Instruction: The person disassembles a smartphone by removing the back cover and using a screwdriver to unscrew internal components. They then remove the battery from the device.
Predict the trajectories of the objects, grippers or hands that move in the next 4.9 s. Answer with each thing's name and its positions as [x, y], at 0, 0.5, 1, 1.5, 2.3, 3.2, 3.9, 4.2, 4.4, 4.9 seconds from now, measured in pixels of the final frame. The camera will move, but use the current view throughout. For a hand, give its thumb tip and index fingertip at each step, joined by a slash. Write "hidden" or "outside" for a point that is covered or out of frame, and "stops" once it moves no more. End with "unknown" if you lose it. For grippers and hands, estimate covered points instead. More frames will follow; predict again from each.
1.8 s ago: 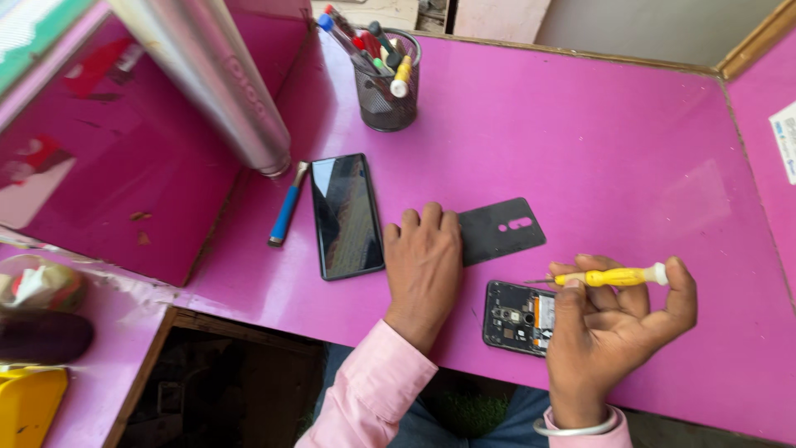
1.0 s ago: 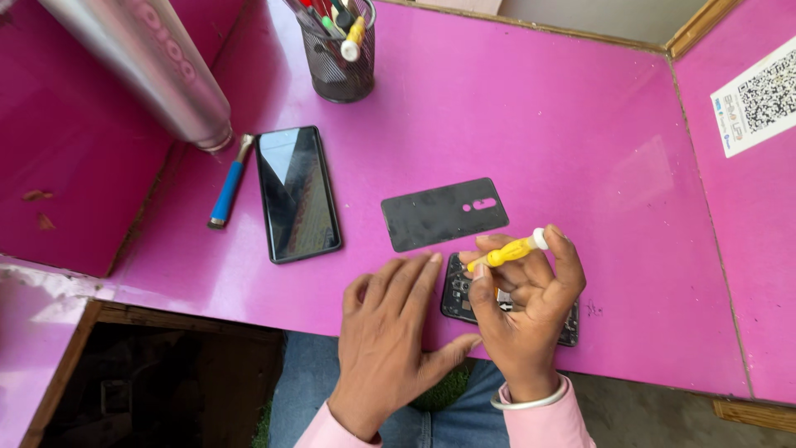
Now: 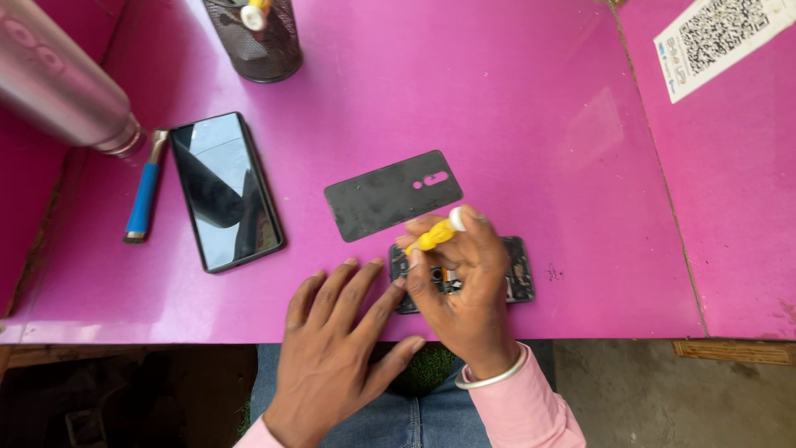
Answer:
yellow screwdriver with white cap: [434, 236] [407, 261] [429, 257] [414, 259] [379, 264] [400, 256] stops
opened smartphone with exposed battery: [461, 274] [455, 273] [431, 279] [406, 263] [405, 266] [411, 269] [404, 270] stops
left hand: [416, 340]/[395, 278] [396, 341]/[364, 289] [399, 348]/[335, 267] [405, 346]/[337, 273] [396, 345]/[343, 268] stops
right hand: [415, 259]/[467, 209] [387, 287]/[427, 233] [406, 284]/[468, 227] [402, 283]/[445, 230] [376, 286]/[383, 239] [402, 277]/[427, 231] [401, 280]/[426, 236] [391, 287]/[426, 239] stops

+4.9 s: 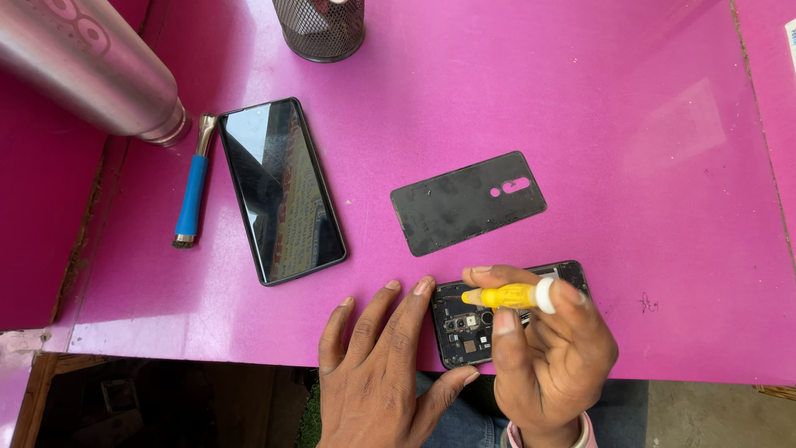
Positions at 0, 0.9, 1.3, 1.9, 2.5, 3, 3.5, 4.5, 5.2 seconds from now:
yellow screwdriver with white cap: [504, 296] [501, 299] [513, 310] [503, 309] [493, 312] [487, 284] [497, 292] [486, 309] [477, 308]
right hand: [480, 315]/[555, 287] [480, 308]/[564, 279] [489, 319]/[580, 296] [482, 320]/[558, 299] [473, 329]/[541, 306] [471, 305]/[532, 259] [475, 306]/[546, 263] [461, 323]/[521, 297] [445, 322]/[509, 287]

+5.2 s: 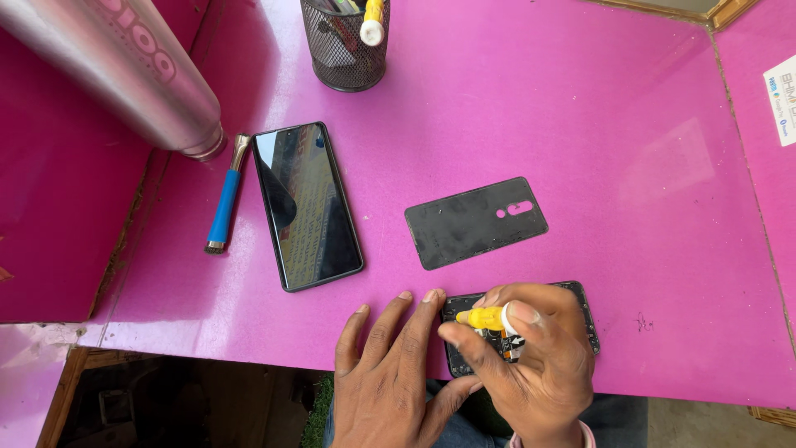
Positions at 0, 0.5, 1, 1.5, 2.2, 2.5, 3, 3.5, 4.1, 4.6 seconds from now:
yellow screwdriver with white cap: [485, 319] [492, 308] [493, 304] [493, 299] [495, 299] [492, 303] [495, 302] [496, 303] [505, 303] [509, 305]
right hand: [454, 333]/[516, 298] [463, 326]/[527, 286] [474, 322]/[526, 283] [475, 321]/[524, 278] [481, 318]/[536, 271] [481, 319]/[533, 277] [475, 320]/[541, 278] [478, 321]/[537, 276] [478, 324]/[545, 283] [485, 324]/[555, 283]

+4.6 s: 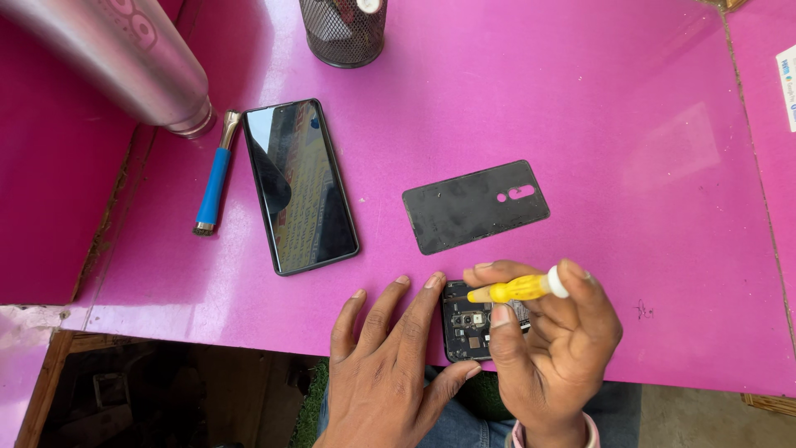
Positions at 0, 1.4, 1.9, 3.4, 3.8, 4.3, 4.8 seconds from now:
yellow screwdriver with white cap: [514, 290] [569, 329] [474, 314] [565, 219] [553, 295] [508, 338] [503, 344]
left hand: [478, 372]/[429, 284] [478, 371]/[436, 295] [472, 369]/[424, 278] [476, 367]/[433, 284] [476, 366]/[434, 297] [477, 366]/[445, 297] [474, 367]/[445, 298]
right hand: [487, 310]/[563, 267] [540, 339]/[645, 301] [456, 318]/[527, 242] [533, 214]/[576, 162] [532, 313]/[618, 267] [496, 353]/[564, 323] [484, 356]/[541, 328]

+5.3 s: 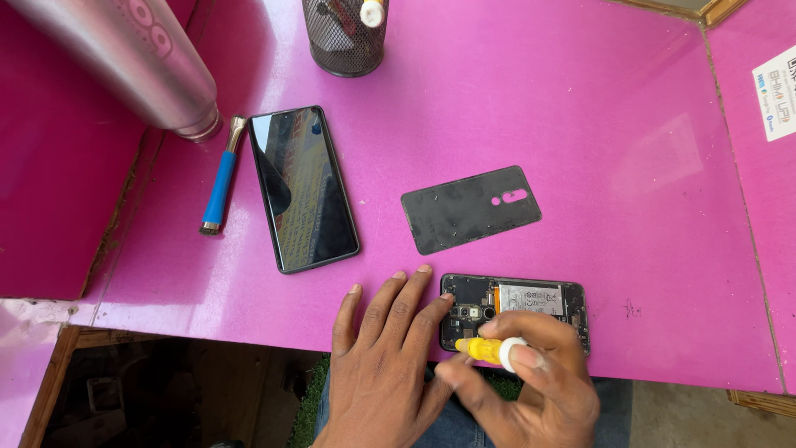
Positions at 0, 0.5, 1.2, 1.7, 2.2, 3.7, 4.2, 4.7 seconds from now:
yellow screwdriver with white cap: [486, 350] [500, 343] [501, 342] [496, 344] [491, 346] [505, 337] [507, 339] [515, 327]
left hand: [465, 363]/[441, 295] [466, 357]/[440, 300] [465, 355]/[425, 281] [466, 358]/[424, 277] [467, 359]/[423, 278] [464, 357]/[439, 295] stops
right hand: [458, 368]/[522, 345] [489, 365]/[535, 332] [481, 360]/[553, 335] [478, 359]/[536, 328] [464, 360]/[524, 332] [482, 360]/[553, 323] [482, 357]/[558, 321] [495, 351]/[564, 315]

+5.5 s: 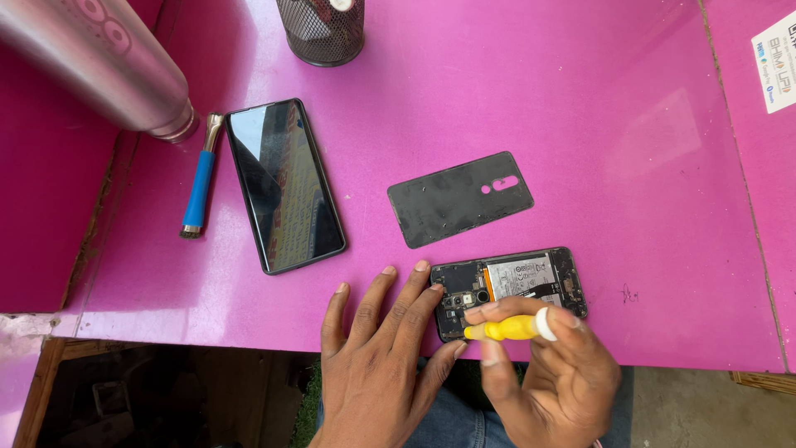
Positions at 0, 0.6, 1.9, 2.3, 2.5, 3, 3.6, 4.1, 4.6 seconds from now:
yellow screwdriver with white cap: [506, 329] [503, 336] [550, 301] [553, 300] [553, 299] [528, 312] [492, 338] [494, 324] [489, 327]
left hand: [459, 348]/[429, 288] [458, 348]/[429, 290] [442, 321]/[432, 307] [434, 221]/[426, 217] [434, 243]/[437, 214] [462, 352]/[433, 298] [456, 344]/[441, 302] [457, 339]/[443, 301] [457, 336]/[444, 298]
right hand: [482, 347]/[558, 314] [477, 350]/[553, 317] [525, 311]/[620, 286] [527, 310]/[622, 283] [528, 311]/[623, 284] [501, 323]/[592, 298] [463, 348]/[528, 331] [472, 338]/[537, 323] [468, 340]/[526, 316]

